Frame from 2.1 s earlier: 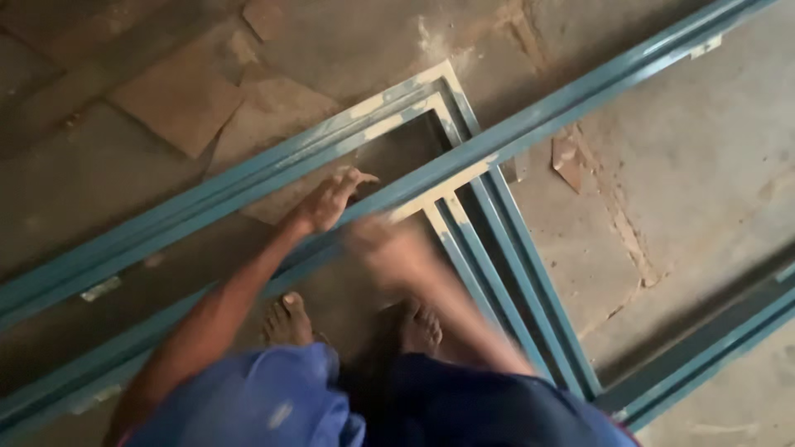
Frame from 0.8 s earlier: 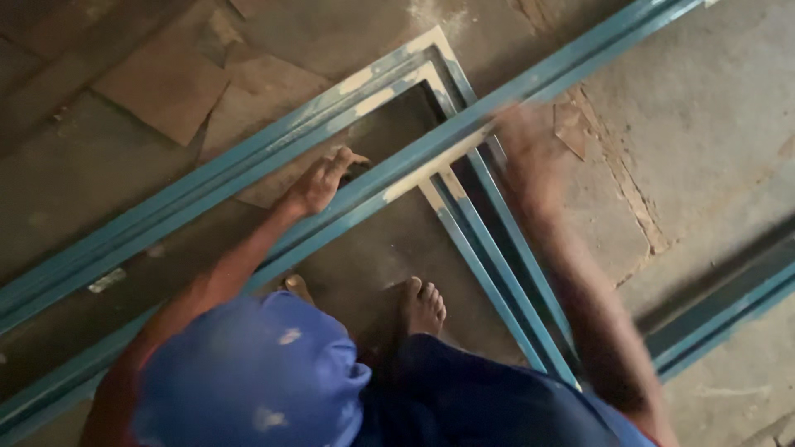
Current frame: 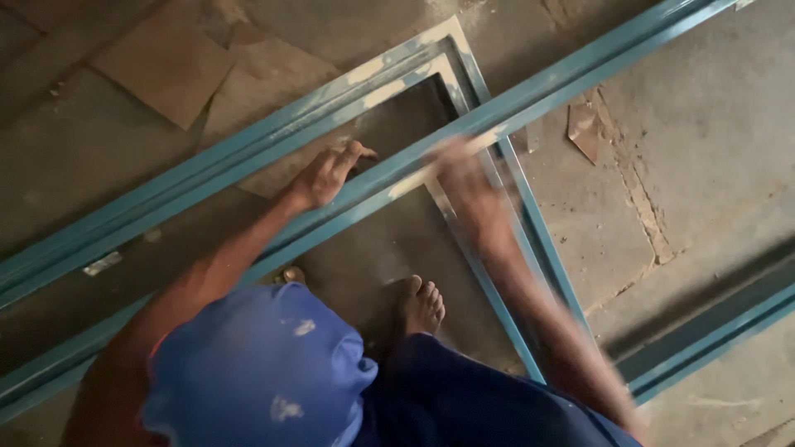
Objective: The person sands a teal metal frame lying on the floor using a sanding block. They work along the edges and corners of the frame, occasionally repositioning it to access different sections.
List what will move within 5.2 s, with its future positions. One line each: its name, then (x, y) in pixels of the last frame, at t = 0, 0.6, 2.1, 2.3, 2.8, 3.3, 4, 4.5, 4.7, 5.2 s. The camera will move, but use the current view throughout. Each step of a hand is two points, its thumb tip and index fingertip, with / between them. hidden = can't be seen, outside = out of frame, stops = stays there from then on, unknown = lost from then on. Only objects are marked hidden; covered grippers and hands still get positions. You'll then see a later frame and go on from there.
reddish-brown piece of sandpaper: (452, 164) (372, 215) (508, 132) (515, 127) (443, 174) (422, 192) (397, 198) (457, 176) (443, 200) (430, 196)
left hand: (357, 146)/(373, 157) (359, 147)/(371, 157) (354, 153)/(364, 159) (351, 151)/(361, 158) (358, 158)/(371, 148) (361, 144)/(371, 143) (358, 145)/(372, 154) (357, 146)/(373, 157) (363, 147)/(369, 152) (375, 171)/(368, 162)
right hand: (448, 178)/(440, 147) (397, 214)/(398, 172) (491, 161)/(491, 134) (497, 153)/(498, 126) (473, 173)/(441, 154) (430, 182)/(428, 158) (423, 207)/(415, 189) (436, 212)/(443, 174) (426, 210)/(441, 173) (427, 236)/(430, 200)

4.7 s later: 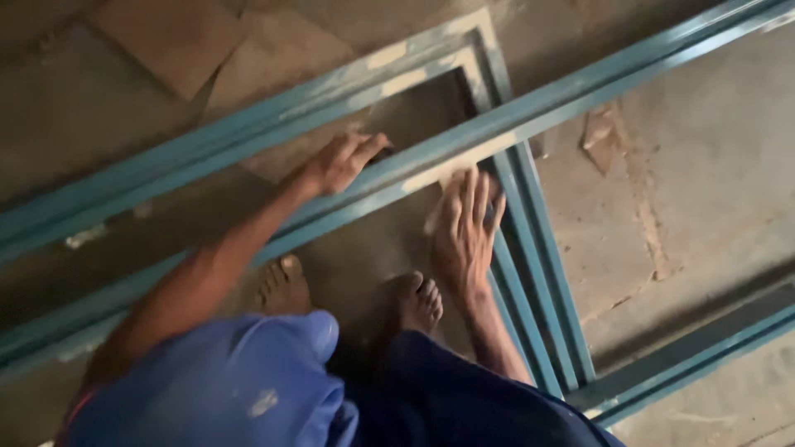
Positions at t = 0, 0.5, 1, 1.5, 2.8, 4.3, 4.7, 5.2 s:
reddish-brown piece of sandpaper: (460, 199) (447, 194) (471, 245) (470, 215) (473, 203) (454, 220) (465, 246) (448, 201)
left hand: (383, 139)/(384, 145) (393, 164)/(384, 155) (389, 164)/(386, 155) (392, 163)/(386, 151) (395, 162)/(389, 150) (387, 158)/(381, 157) stops
right hand: (441, 208)/(460, 172) (441, 235)/(447, 198) (450, 257)/(457, 224) (449, 226)/(456, 188) (454, 213)/(451, 174) (444, 229)/(459, 202) (450, 229)/(457, 205) (452, 226)/(453, 200)

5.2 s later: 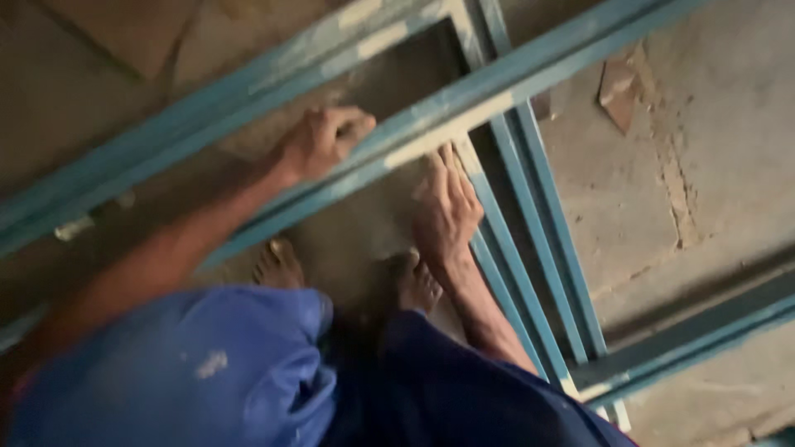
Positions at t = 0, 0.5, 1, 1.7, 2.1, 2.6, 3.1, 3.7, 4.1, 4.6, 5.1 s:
reddish-brown piece of sandpaper: (437, 174) (460, 216) (453, 218) (472, 196) (371, 173) (491, 202) (482, 171) (490, 192) (489, 189) (471, 137) (482, 188)
left hand: (373, 126)/(368, 121) (372, 122)/(367, 122) (375, 122)/(368, 118) (378, 121)/(372, 114) (365, 106)/(371, 109) (362, 103)/(374, 108) (362, 113)/(345, 135) (364, 114)/(348, 134) (365, 113)/(348, 131) (366, 115)/(353, 127) (367, 117)/(363, 117)
right hand: (443, 200)/(442, 173) (452, 199)/(449, 173) (434, 232)/(442, 202) (448, 195)/(459, 163) (385, 171)/(385, 148) (468, 228)/(471, 189) (453, 209)/(464, 171) (440, 209)/(460, 161) (438, 202)/(458, 159) (401, 202)/(454, 145) (391, 201)/(462, 140)

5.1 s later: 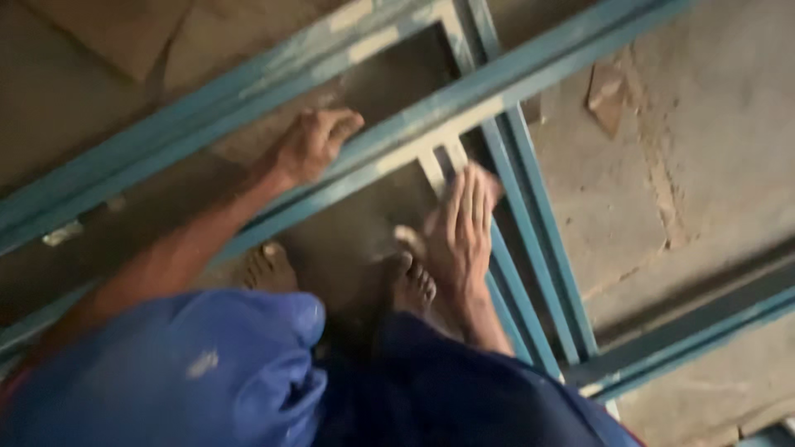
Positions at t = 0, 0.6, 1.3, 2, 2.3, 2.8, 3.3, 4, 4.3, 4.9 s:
reddish-brown piece of sandpaper: (472, 191) (443, 134) (475, 232) (456, 199) (453, 195) (486, 198) (474, 168) (470, 172) (494, 226) (487, 183)
left hand: (356, 119)/(352, 119) (350, 121)/(343, 130) (457, 178)/(432, 93) (451, 145)/(446, 104) (454, 138)/(447, 109) (460, 111)/(447, 83) (465, 100)/(446, 75) (453, 99)/(443, 103) (454, 97)/(444, 98) (452, 99)/(441, 108)
right hand: (381, 204)/(451, 143) (373, 204)/(430, 140) (458, 247)/(471, 223) (423, 215)/(465, 175) (402, 220)/(471, 190) (439, 216)/(480, 171) (434, 204)/(457, 159) (425, 218)/(456, 169) (445, 235)/(472, 196) (408, 208)/(467, 161)

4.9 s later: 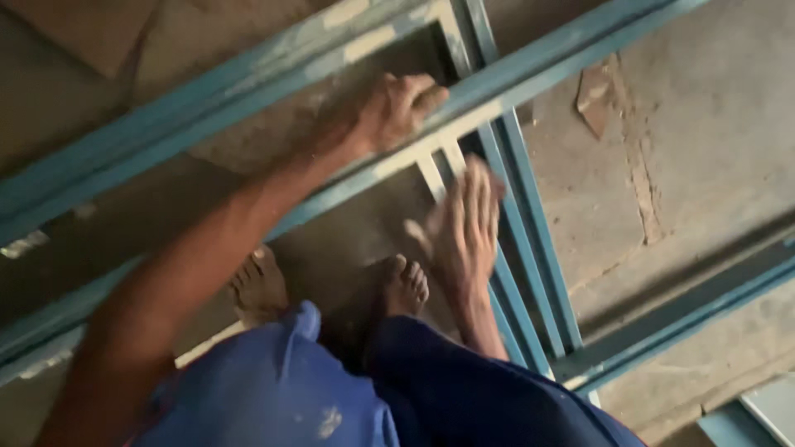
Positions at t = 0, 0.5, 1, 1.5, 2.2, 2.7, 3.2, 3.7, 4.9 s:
reddish-brown piece of sandpaper: (479, 184) (466, 148) (477, 166) (465, 119) (440, 164) (417, 170) (481, 153) (466, 143) (472, 157)
left hand: (443, 99)/(430, 108) (430, 98)/(433, 92) (438, 94)/(431, 99) (442, 89)/(432, 99) (425, 90)/(432, 78) (432, 84)/(433, 83) (434, 76)/(428, 76) (434, 79)/(430, 77) (437, 96)/(441, 78)
right hand: (400, 210)/(460, 162) (395, 203)/(453, 144) (395, 213)/(455, 145) (398, 208)/(449, 145) (435, 208)/(428, 181) (415, 189)/(429, 154) (514, 163)/(496, 156) (436, 149)/(451, 115) (443, 153)/(455, 151)

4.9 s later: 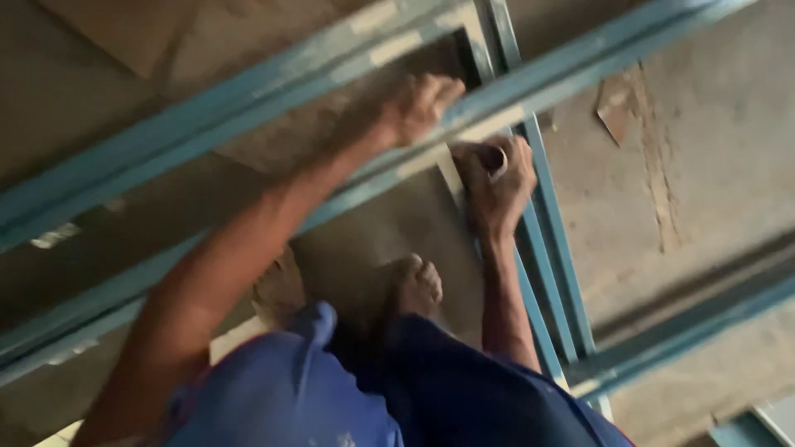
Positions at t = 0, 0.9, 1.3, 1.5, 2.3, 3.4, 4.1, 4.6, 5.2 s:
reddish-brown piece of sandpaper: (492, 159) (415, 313) (429, 412) (410, 417) (451, 352) outside (560, 417) (557, 422) outside
left hand: (457, 98)/(460, 81) (572, 144)/(606, 132) (593, 93)/(622, 61) (598, 98)/(624, 69) (482, 293)/(528, 280) (475, 334)/(525, 304) (484, 340)/(514, 314) (529, 372)/(524, 343) (521, 358)/(511, 334)
right hand: (463, 155)/(475, 153) (416, 321)/(418, 309) (423, 433)/(431, 414) (411, 430)/(415, 411) (441, 367)/(434, 361) outside (557, 411)/(570, 399) (548, 413)/(567, 407) outside

